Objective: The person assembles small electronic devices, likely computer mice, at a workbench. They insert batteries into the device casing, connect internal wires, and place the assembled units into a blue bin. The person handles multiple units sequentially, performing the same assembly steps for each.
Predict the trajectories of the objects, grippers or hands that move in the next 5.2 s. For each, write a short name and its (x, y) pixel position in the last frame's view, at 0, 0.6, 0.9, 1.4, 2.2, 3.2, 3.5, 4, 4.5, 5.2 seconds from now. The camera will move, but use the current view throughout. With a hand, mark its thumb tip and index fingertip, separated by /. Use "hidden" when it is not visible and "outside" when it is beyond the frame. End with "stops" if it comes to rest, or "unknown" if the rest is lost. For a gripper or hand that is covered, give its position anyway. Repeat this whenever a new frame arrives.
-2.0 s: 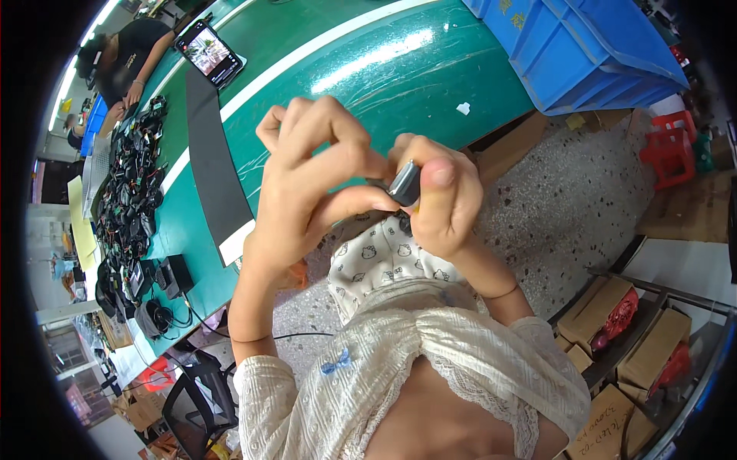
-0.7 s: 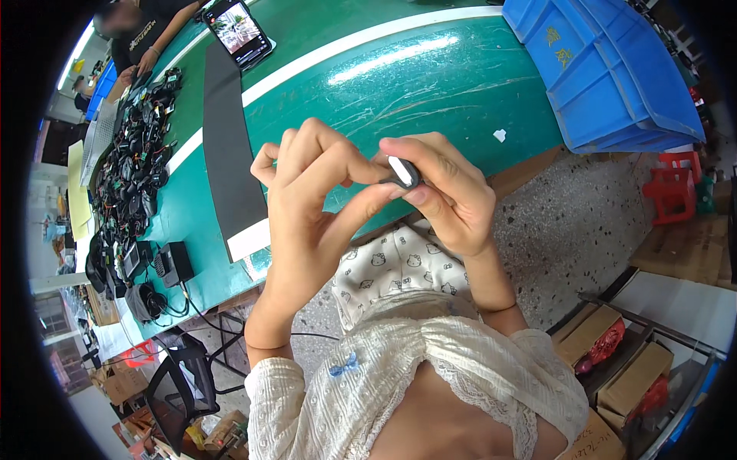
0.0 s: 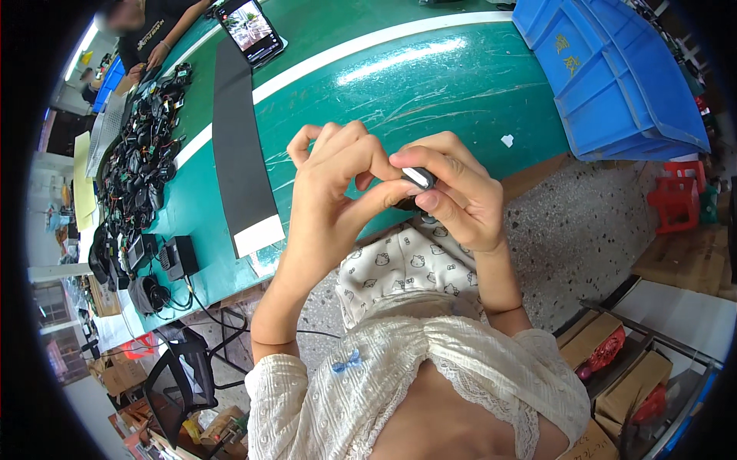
black device casing with circuit board: (407, 204) (432, 227) (378, 195) (405, 200) (381, 228) (390, 208) (379, 222) (385, 208) (403, 219) (361, 208)
silver battery with yellow tape and black foam: (418, 178) (413, 158) (406, 134) (418, 123) (386, 149) (410, 153) (395, 158) (405, 140) (416, 165) (379, 174)
left hand: (415, 193)/(385, 185) (413, 173)/(371, 156) (319, 120)/(328, 127) (360, 154)/(366, 151) (362, 188)/(359, 173) (406, 204)/(395, 188) (397, 208)/(383, 185) (394, 196)/(390, 171) (416, 207)/(405, 177) (351, 181)/(349, 172)
right hand: (414, 200)/(395, 155) (411, 189)/(387, 145) (410, 143)/(377, 120) (420, 126)/(393, 126) (392, 145)/(373, 157) (427, 143)/(389, 144) (413, 151)/(376, 156) (410, 150)/(375, 153) (416, 171)/(390, 159) (377, 184)/(363, 161)

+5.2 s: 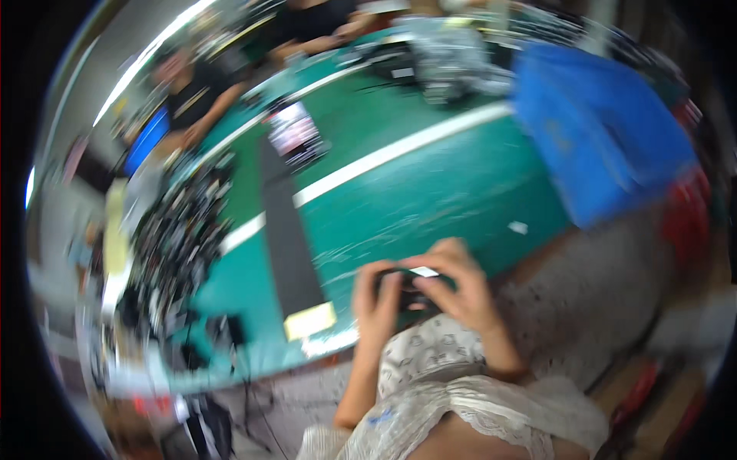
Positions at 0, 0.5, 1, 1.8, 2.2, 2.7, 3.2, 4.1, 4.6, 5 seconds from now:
black device casing with circuit board: (408, 299) (396, 256) (365, 264) (406, 282) (386, 285) (410, 279) (407, 275) (394, 286) (389, 286) (389, 281)
silver battery with yellow tape and black foam: (424, 273) (432, 276) (424, 288) (445, 266) (404, 267) (448, 262) (444, 225) (408, 260) (399, 260) (396, 260)
left hand: (396, 277)/(394, 269) (401, 257)/(381, 230) (385, 269)/(338, 234) (412, 295)/(381, 245) (380, 296)/(354, 250) (415, 289)/(389, 240) (402, 283)/(398, 242) (396, 296)/(369, 240) (396, 294)/(359, 253) (388, 282)/(357, 267)
right hand: (423, 280)/(411, 263) (444, 281)/(430, 266) (426, 297)/(421, 274) (444, 273)/(444, 256) (424, 280)/(413, 248) (441, 270)/(428, 243) (452, 235)/(447, 215) (420, 265)/(411, 248) (414, 266)/(407, 249) (420, 270)/(410, 252)

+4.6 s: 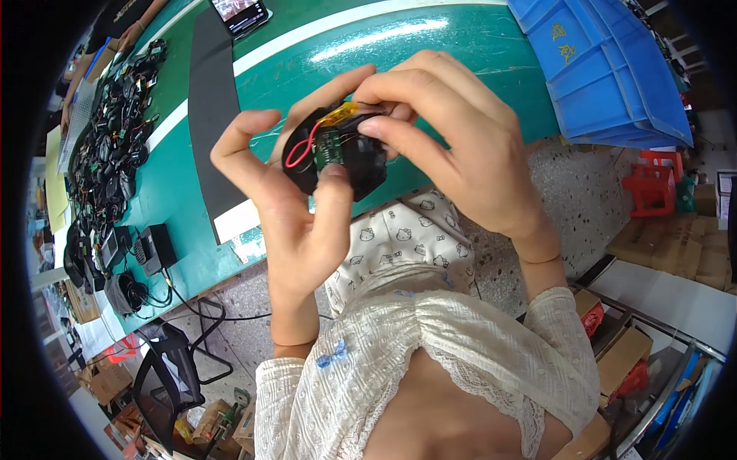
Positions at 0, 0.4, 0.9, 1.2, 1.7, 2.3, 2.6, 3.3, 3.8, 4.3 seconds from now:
black device casing with circuit board: (336, 155) (336, 147) (336, 144) (331, 130) (333, 113) (331, 117) (327, 121) (331, 111) (311, 135) (322, 145)
silver battery with yellow tape and black foam: (355, 115) (348, 116) (346, 123) (340, 101) (333, 86) (334, 90) (336, 89) (331, 96) (303, 116) (310, 127)
left hand: (347, 170)/(285, 96) (334, 152)/(281, 120) (347, 158)/(311, 119) (334, 137)/(295, 96) (244, 108)/(282, 73) (254, 149)/(321, 74) (256, 140)/(330, 76) (306, 102)/(325, 88) (298, 129)/(299, 105) (307, 139)/(305, 118)
right hand: (377, 127)/(369, 98) (385, 136)/(373, 101) (394, 154)/(372, 113) (371, 121)/(360, 89) (358, 138)/(381, 116) (337, 134)/(346, 118) (350, 136)/(342, 109) (351, 139)/(327, 109) (351, 147)/(312, 127) (364, 136)/(354, 113)

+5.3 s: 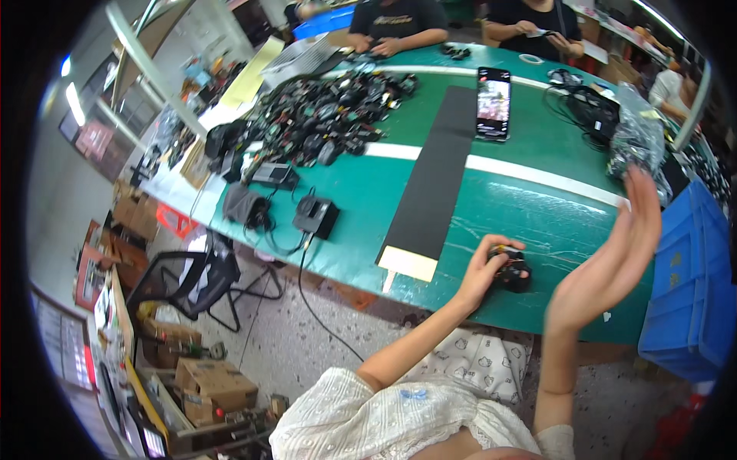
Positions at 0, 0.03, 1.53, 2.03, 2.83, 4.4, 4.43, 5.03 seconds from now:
black device casing with circuit board: (510, 268) (513, 270) (517, 261) (536, 249) (545, 251) (524, 249) (525, 249) (525, 256)
silver battery with yellow tape and black foam: (510, 251) (512, 251) (511, 252) (529, 242) (538, 242) (512, 255) (513, 255) (517, 258)
left hand: (503, 256)/(507, 245) (508, 256)/(513, 244) (518, 257)/(522, 228) (532, 261)/(540, 213) (542, 263)/(546, 214) (518, 271)/(526, 235) (519, 272)/(526, 236) (521, 280)/(534, 240)
right hand: (509, 343)/(585, 297) (522, 327)/(600, 272) (551, 280)/(556, 261) (566, 257)/(568, 235) (565, 265)/(570, 240) (547, 267)/(547, 249) (548, 269)/(548, 250) (553, 258)/(550, 243)

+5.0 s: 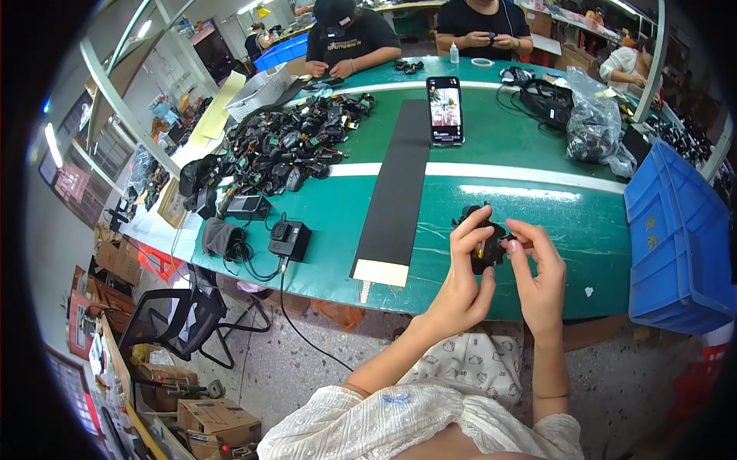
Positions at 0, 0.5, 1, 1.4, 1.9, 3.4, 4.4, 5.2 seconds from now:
black device casing with circuit board: (486, 245) (485, 262) (484, 255) (490, 255) (494, 238) (496, 256) (502, 256) (504, 260)
silver battery with yellow tape and black foam: (479, 248) (471, 260) (468, 253) (476, 252) (480, 234) (482, 261) (486, 265) (494, 271)
left hand: (488, 269)/(491, 227) (500, 293)/(477, 240) (497, 288)/(456, 228) (502, 283)/(477, 228) (507, 267)/(477, 212) (504, 280)/(472, 230) (517, 292)/(471, 228) (516, 285)/(495, 251)
right hand: (515, 243)/(509, 229) (526, 262)/(521, 244) (525, 261)/(521, 245) (533, 243)/(524, 232) (535, 244)/(527, 225) (517, 258)/(512, 240) (516, 251)/(518, 229) (513, 256)/(515, 237)

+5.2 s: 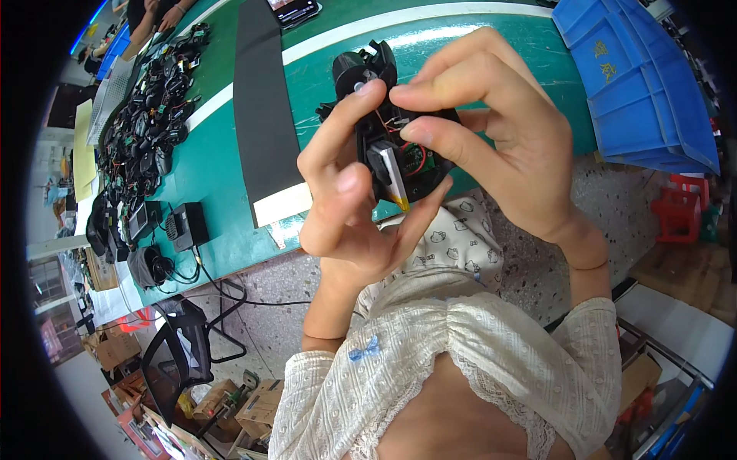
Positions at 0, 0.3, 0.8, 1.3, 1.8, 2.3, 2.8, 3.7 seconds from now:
black device casing with circuit board: (405, 152) (416, 166) (399, 157) (425, 175) (427, 175) (427, 147) (406, 153) (497, 73)
silver battery with yellow tape and black foam: (394, 176) (405, 190) (405, 183) (414, 185) (420, 187) (424, 154) (437, 139) (482, 89)
left hand: (445, 170)/(363, 167) (460, 191)/(385, 176) (434, 180)/(402, 165) (404, 181)/(390, 153) (398, 164)/(428, 134) (409, 156)/(396, 115) (423, 184)/(394, 121) (473, 107)/(450, 47)
right hand: (421, 135)/(410, 105) (427, 152)/(418, 124) (417, 153)/(414, 133) (432, 172)/(437, 158) (436, 175)/(437, 164) (446, 141)/(448, 125) (436, 118)/(441, 85) (498, 65)/(533, 37)

